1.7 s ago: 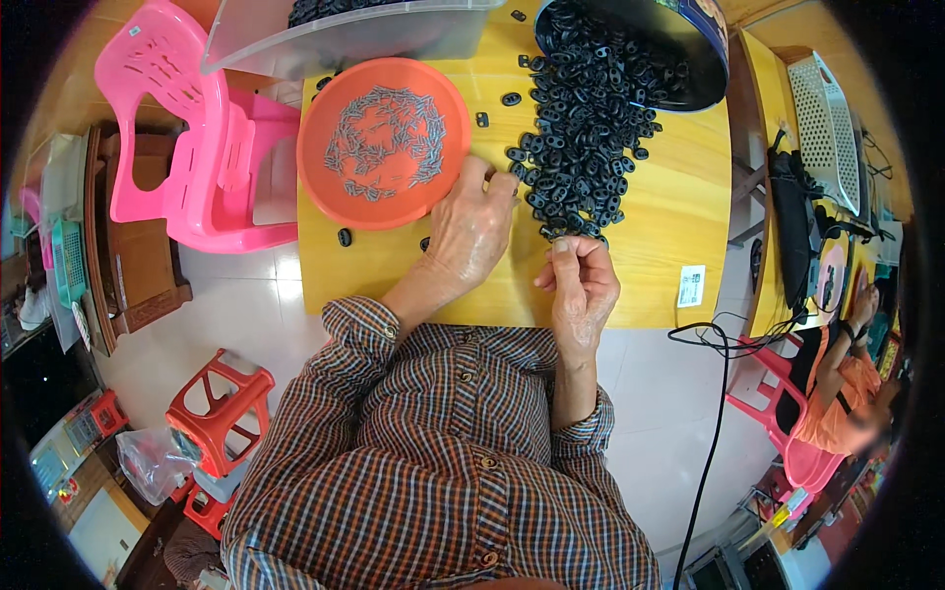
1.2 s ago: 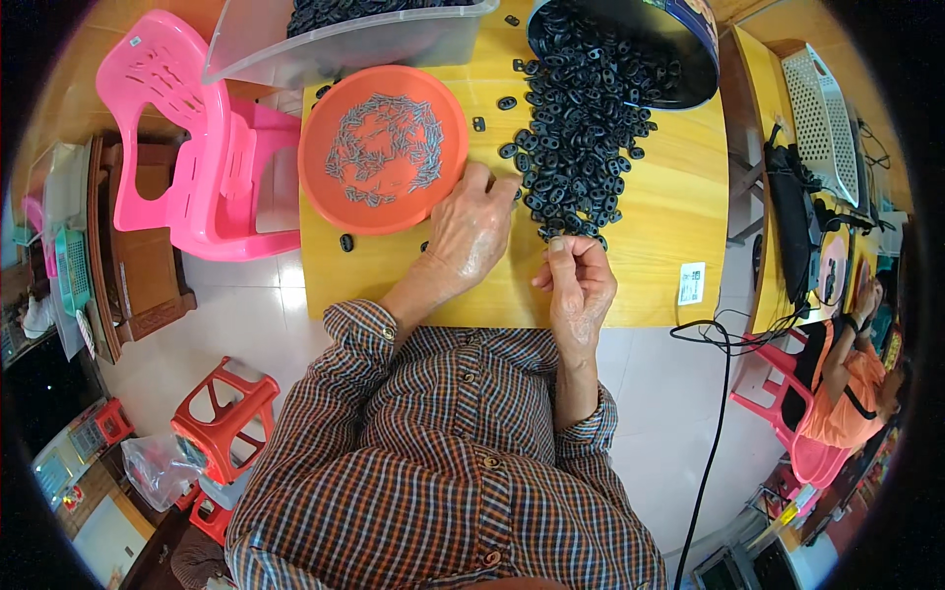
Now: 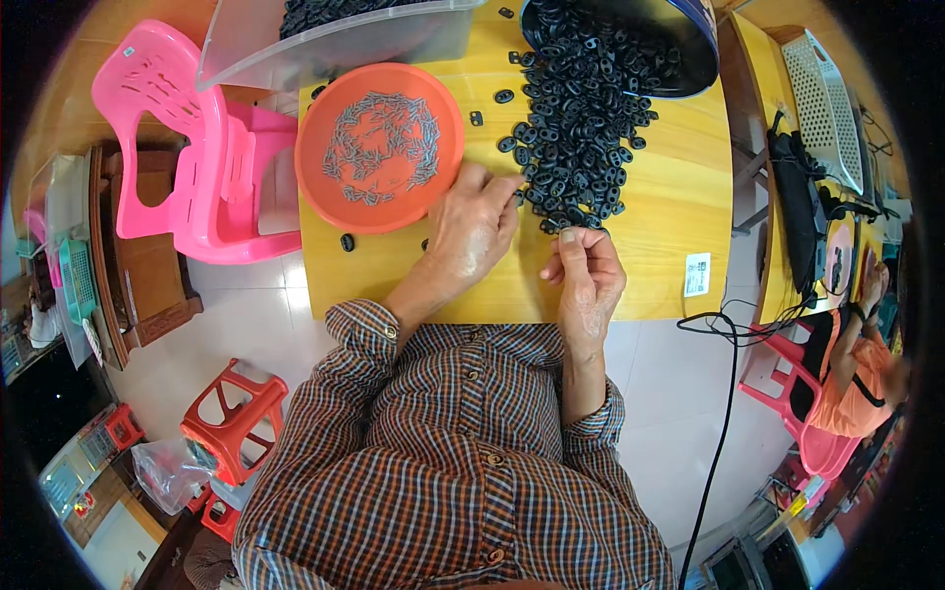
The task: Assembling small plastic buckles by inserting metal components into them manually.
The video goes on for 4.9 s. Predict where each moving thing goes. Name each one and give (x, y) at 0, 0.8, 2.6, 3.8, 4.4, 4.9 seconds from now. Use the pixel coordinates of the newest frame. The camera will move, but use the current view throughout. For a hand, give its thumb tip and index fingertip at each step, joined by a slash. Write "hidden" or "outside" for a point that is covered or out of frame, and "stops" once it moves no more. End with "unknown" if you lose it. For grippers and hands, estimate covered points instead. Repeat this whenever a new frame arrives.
black oval buckle frame: hidden hidden (547, 218) (549, 230) (539, 245) (536, 255)
left hand: (510, 200)/(518, 181) (536, 213)/(543, 187) (538, 230)/(554, 204) (537, 240)/(555, 216) (525, 250)/(547, 232) (524, 263)/(547, 245)

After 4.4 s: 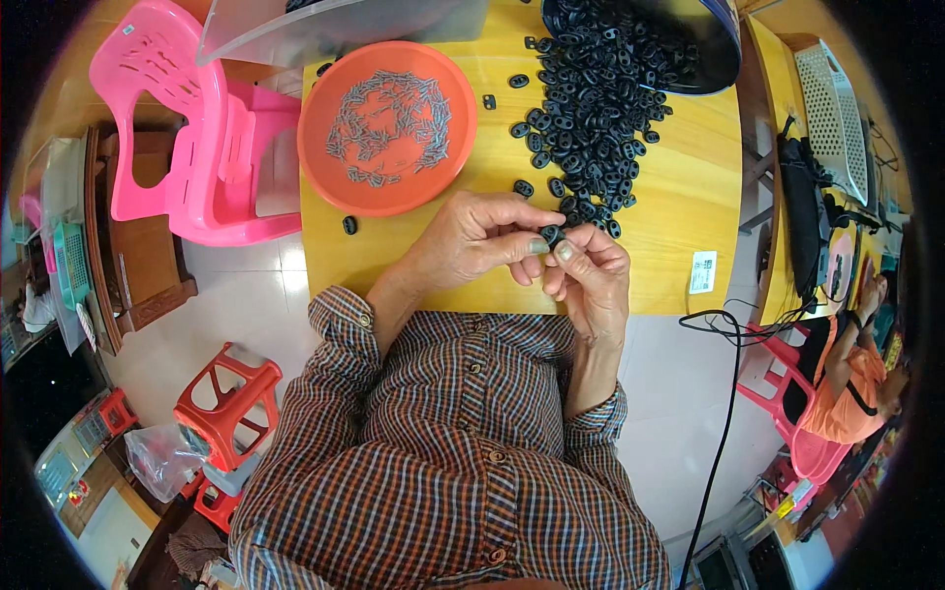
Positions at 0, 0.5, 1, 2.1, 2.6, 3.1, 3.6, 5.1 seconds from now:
black oval buckle frame: (549, 235) (546, 244) (547, 233) (538, 244) (539, 253) (472, 226) (458, 233) hidden
left hand: (536, 239)/(558, 221) (534, 252)/(559, 235) (528, 240)/(555, 219) (525, 254)/(547, 231) (525, 264)/(548, 247) (471, 246)/(476, 222) (444, 249)/(445, 225) (459, 248)/(461, 229)
right hand: (565, 245)/(563, 245) (558, 254)/(556, 259) (560, 242)/(548, 250) (554, 252)/(549, 255) (552, 257)/(552, 264) (549, 250)/(548, 249) (483, 260)/(487, 231) (551, 247)/(554, 243)

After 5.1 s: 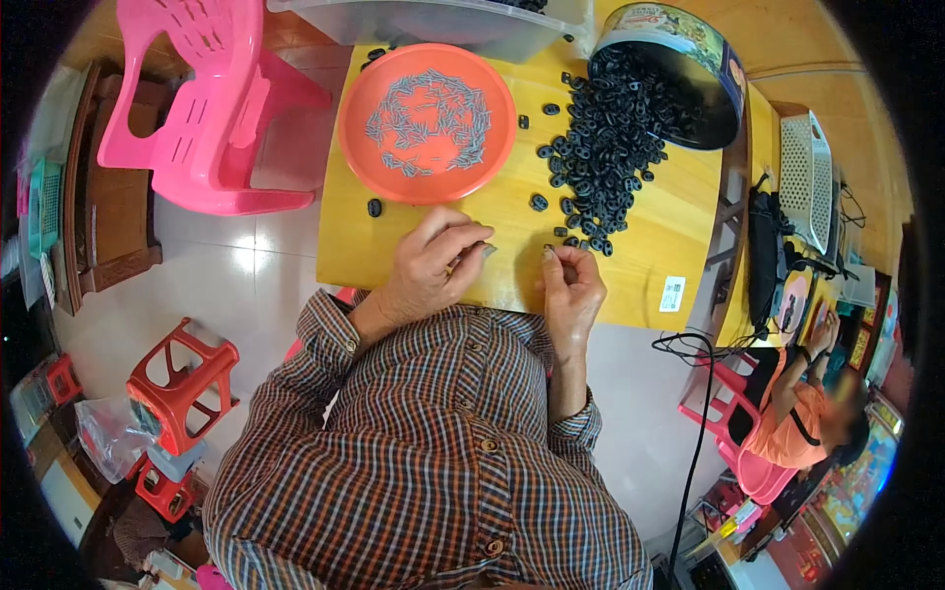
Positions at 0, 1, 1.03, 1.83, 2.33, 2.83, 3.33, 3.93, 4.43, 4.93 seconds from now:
small black buckle insert: (549, 248) (538, 262) (540, 262) (593, 268) (583, 254) (574, 251) (574, 250) (574, 252) (572, 243) (562, 240)
left hand: (478, 244)/(487, 227) (526, 256)/(527, 258) (528, 257)/(530, 259) (564, 262)/(570, 252) (452, 195)/(439, 174) (449, 208)/(436, 161) (444, 204)/(442, 179) (448, 198)/(447, 186) (532, 219)/(538, 207) (540, 226)/(549, 209)
right hand: (553, 256)/(555, 253) (545, 268)/(537, 267) (547, 269)/(539, 268) (600, 274)/(591, 275) (589, 259)/(581, 263) (578, 253)/(572, 258) (579, 253)/(572, 256) (579, 253)/(572, 257) (579, 248)/(571, 250) (568, 247)/(562, 249)

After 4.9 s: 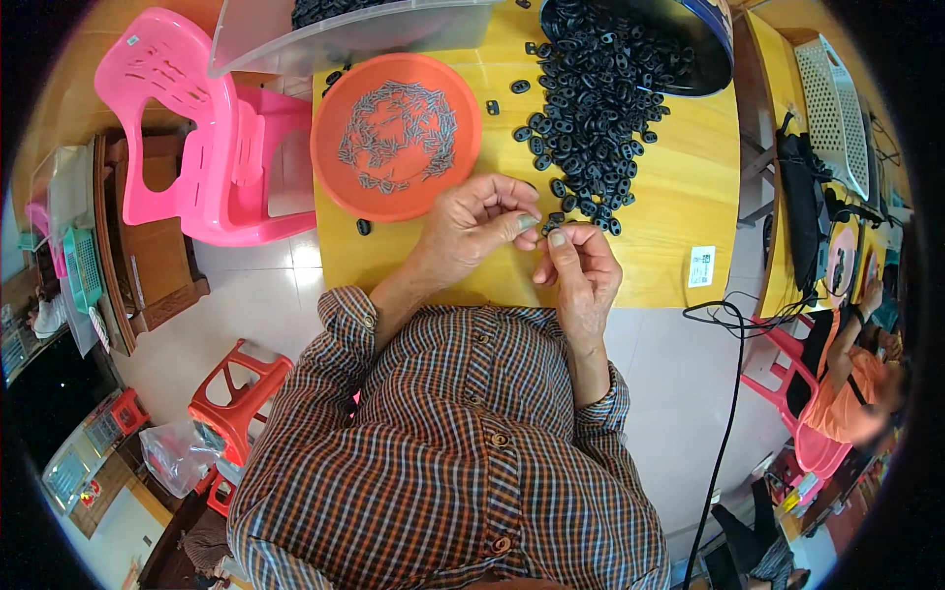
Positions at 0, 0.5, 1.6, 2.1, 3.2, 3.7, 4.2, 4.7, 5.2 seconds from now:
small black buckle insert: (552, 229) (549, 227) (557, 220) (558, 220) (557, 219) (568, 226) (636, 231) (631, 231) (615, 230)
small metal pin: (537, 221) (540, 224) (547, 223) (552, 219) (551, 217) (561, 224) hidden hidden hidden
left hand: (524, 218)/(533, 197) (526, 221)/(533, 202) (534, 221)/(543, 211) (539, 218)/(545, 219) (538, 213)/(545, 216) (543, 221)/(552, 219) (565, 242)/(571, 224) (564, 239)/(570, 220) (559, 235)/(572, 223)
right hand: (560, 235)/(554, 238) (557, 235)/(551, 238) (565, 231)/(555, 239) (563, 232)/(557, 235) (564, 227)/(556, 234) (575, 235)/(569, 240) (645, 238)/(633, 244) (636, 239)/(626, 243) (622, 237)/(613, 242)

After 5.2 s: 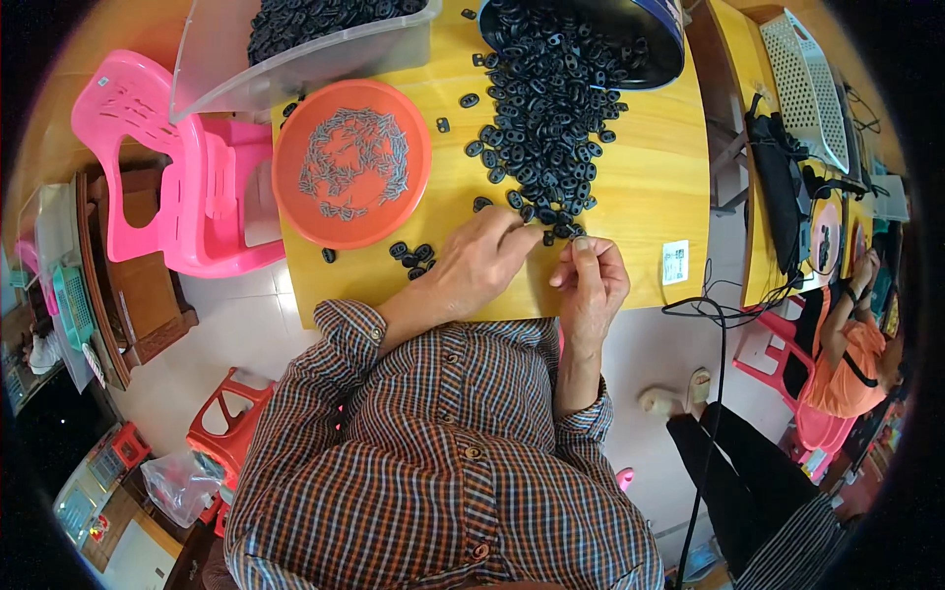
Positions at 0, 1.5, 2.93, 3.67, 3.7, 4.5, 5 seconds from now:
black oval buckle frame: hidden (523, 220) (522, 218) (529, 226) (529, 226) (525, 229) (520, 239)
small black buckle insert: (579, 235) hidden (544, 230) (540, 232) (540, 232) hidden hidden
left hand: (521, 245)/(532, 232) (511, 235)/(524, 203) (513, 233)/(525, 203) (513, 236)/(529, 211) (513, 237)/(529, 212) (509, 238)/(526, 214) (506, 247)/(523, 224)

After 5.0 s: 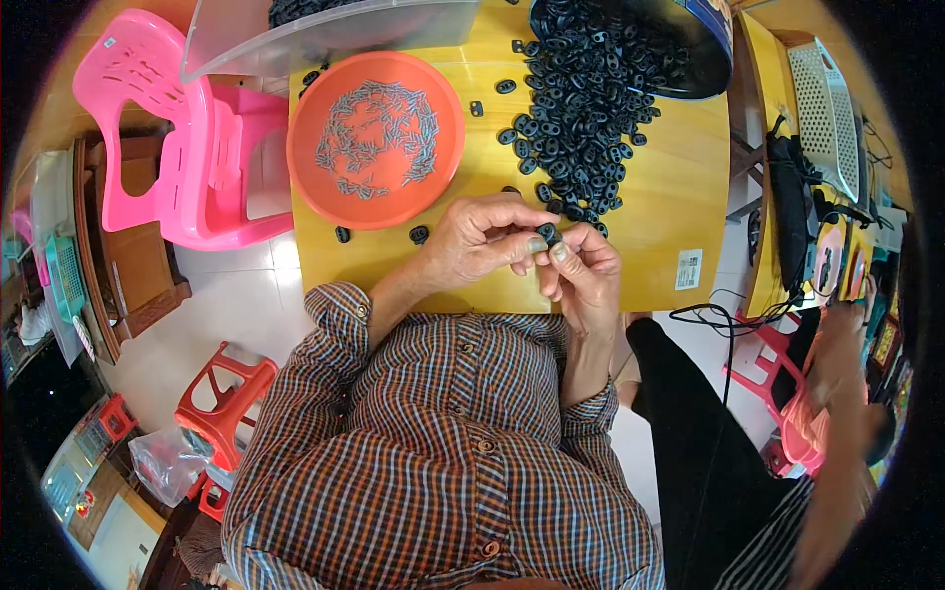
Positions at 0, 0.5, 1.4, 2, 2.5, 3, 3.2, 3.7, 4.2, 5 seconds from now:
black oval buckle frame: (548, 235) (546, 246) (526, 239) (452, 260) (450, 246) (448, 237) stops
left hand: (532, 241)/(552, 219) (532, 254)/(555, 235) (517, 255)/(534, 230) (457, 273)/(460, 249) (448, 265)/(444, 237) (401, 241)/(390, 219) (388, 230)/(369, 201) (407, 230)/(388, 191) (413, 223)/(397, 190) (412, 222)/(401, 206)
right hand: (563, 244)/(559, 249) (555, 254)/(551, 258) (541, 250)/(538, 250) (541, 248)/(541, 253) (565, 249)/(564, 251) (569, 248)/(569, 246) (571, 246)/(568, 245) (568, 244)/(567, 244) (567, 243)/(566, 244) (558, 245)/(556, 248)

